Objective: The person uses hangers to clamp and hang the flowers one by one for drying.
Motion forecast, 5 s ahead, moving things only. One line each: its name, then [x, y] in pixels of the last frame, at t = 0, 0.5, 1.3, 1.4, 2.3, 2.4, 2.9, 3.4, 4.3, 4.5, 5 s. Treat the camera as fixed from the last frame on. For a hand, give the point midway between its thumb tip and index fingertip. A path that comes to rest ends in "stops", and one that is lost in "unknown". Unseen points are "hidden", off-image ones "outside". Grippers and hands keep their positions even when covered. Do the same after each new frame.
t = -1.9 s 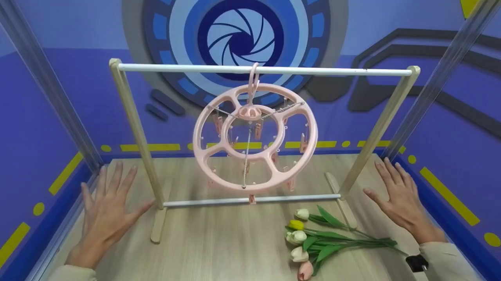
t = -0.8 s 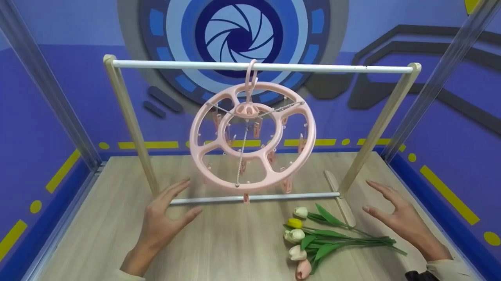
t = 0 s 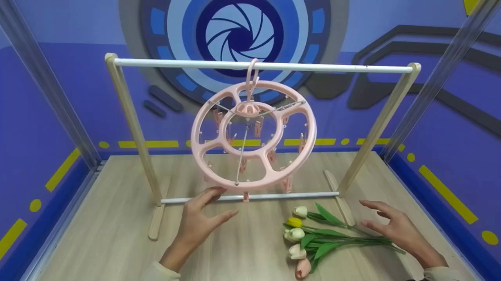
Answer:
white tulip: [336, 222] [336, 222] [335, 222] [335, 221] [328, 201] [322, 205] [290, 215] [268, 216] [256, 213] stops
left hand: [236, 201] [245, 198] [252, 200] [252, 200] [247, 197] [246, 197] [247, 195] [255, 198] stops
right hand: [361, 213] [356, 222] [360, 231] [361, 232] [361, 213] [356, 213] [326, 215] [301, 213] [286, 210] stops

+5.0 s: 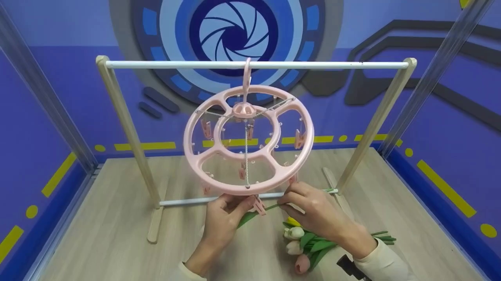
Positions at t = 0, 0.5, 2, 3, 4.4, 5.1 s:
pink round clip hanger: [248, 137] [248, 138] [247, 136] [246, 135] [240, 134] [238, 134]
white tulip: [254, 213] [254, 214] [269, 208] [278, 201] [275, 196] [275, 196]
left hand: [256, 198] [256, 197] [221, 202] [236, 196] [238, 201] [235, 201]
right hand: [282, 209] [282, 209] [305, 202] [313, 197] [329, 205] [346, 225]

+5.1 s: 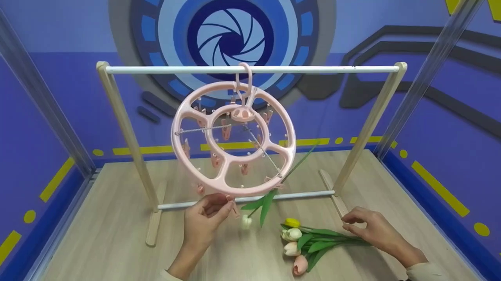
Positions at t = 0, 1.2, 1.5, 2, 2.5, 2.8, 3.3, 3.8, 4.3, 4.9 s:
yellow tulip: [328, 232] [328, 231] [329, 229] [331, 216] [335, 212] [335, 214] [328, 216] [302, 220] [278, 222] [257, 220]
right hand: [343, 226] [352, 241] [352, 239] [355, 226] [362, 219] [365, 220] [362, 218] [335, 218] [305, 218] [284, 215]

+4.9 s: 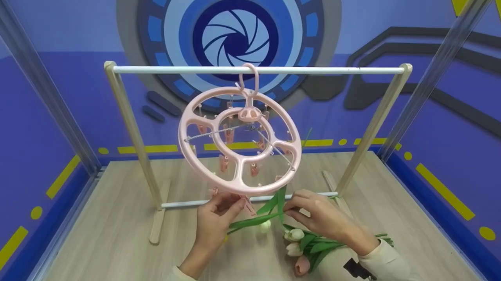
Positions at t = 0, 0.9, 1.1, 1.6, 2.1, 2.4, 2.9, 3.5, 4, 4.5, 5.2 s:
yellow tulip: [260, 219] [251, 219] [251, 219] [250, 219] [249, 219] [250, 220] [258, 218] [265, 216] [266, 216] [267, 210] [265, 205]
left hand: [246, 201] [253, 202] [254, 202] [253, 201] [253, 202] [253, 202] [236, 209] [234, 197] [240, 197] [242, 201] [246, 202]
right hand: [287, 215] [275, 215] [274, 214] [271, 214] [271, 213] [272, 215] [282, 213] [289, 210] [290, 210] [293, 207] [302, 202]

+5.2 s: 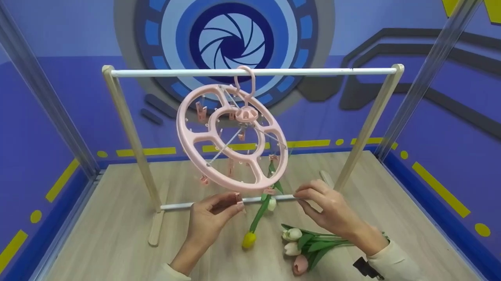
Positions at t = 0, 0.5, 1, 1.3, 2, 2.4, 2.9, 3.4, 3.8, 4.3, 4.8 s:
white tulip: [332, 237] [332, 237] [332, 237] [332, 237] [327, 234] [321, 226] [311, 222] [285, 224] [269, 222] [252, 215] [248, 215]
right hand: [299, 202] [323, 210] [333, 225] [335, 233] [337, 238] [340, 230] [337, 222] [323, 222] [302, 218] [283, 212] [274, 211]

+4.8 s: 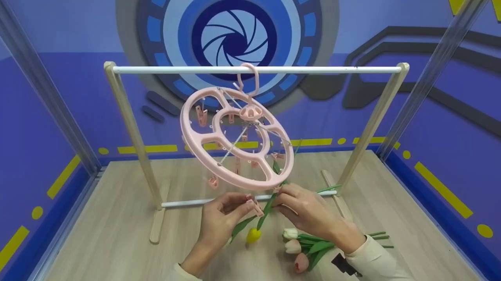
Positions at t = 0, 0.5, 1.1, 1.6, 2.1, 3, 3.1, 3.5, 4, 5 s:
white tulip: [254, 217] [253, 218] [253, 218] [254, 219] [260, 217] [267, 214] [267, 215] [272, 206] [274, 200] [269, 206]
left hand: [254, 202] [253, 202] [254, 203] [248, 200] [230, 196] [233, 188] [233, 189] [239, 198] [245, 203] [243, 201]
right hand: [276, 210] [272, 212] [271, 213] [272, 212] [281, 212] [288, 210] [288, 209] [290, 206] [292, 202] [334, 220]

